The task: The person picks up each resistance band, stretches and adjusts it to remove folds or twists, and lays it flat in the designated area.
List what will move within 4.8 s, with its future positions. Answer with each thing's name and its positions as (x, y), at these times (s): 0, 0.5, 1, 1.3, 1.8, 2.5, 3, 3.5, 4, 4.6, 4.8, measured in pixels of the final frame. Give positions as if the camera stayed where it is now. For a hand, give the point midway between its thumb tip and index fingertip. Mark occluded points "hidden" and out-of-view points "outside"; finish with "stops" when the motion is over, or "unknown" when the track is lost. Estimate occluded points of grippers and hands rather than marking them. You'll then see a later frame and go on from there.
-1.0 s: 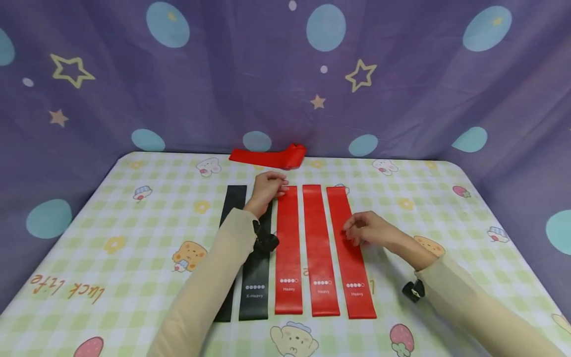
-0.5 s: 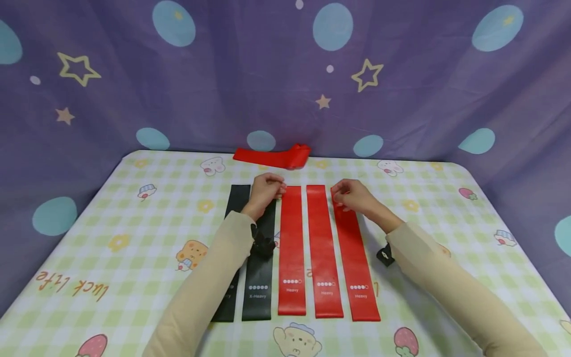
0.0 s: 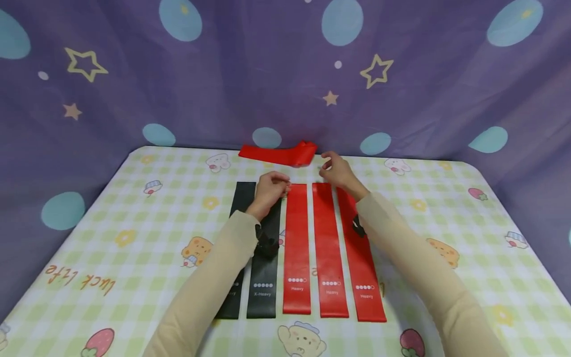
red resistance band: (287, 157) (286, 157) (285, 160) (285, 161) (284, 161) (281, 162) (284, 163) (284, 163) (287, 168) (294, 192) (296, 202)
left hand: (282, 180) (281, 181) (283, 182) (284, 183) (282, 182) (282, 176) (284, 166) stops
right hand: (316, 163) (303, 155) (304, 159) (299, 164) (297, 162) (285, 158) (285, 162) (292, 181) (292, 203) (296, 232) (297, 245)

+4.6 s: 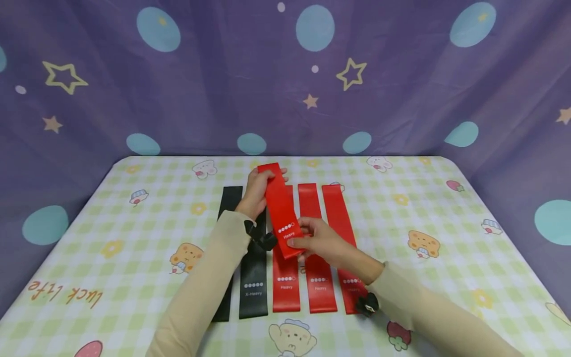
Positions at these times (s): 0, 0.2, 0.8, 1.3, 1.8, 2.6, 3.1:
red resistance band: (277, 193) (279, 203) (287, 219) (305, 224) (329, 228) (357, 234) (369, 238)
left hand: (266, 169) (265, 168) (269, 170) (289, 175) (307, 177) (336, 182) (347, 186)
right hand: (281, 233) (282, 244) (292, 270) (311, 282) (339, 285) (369, 290) (384, 296)

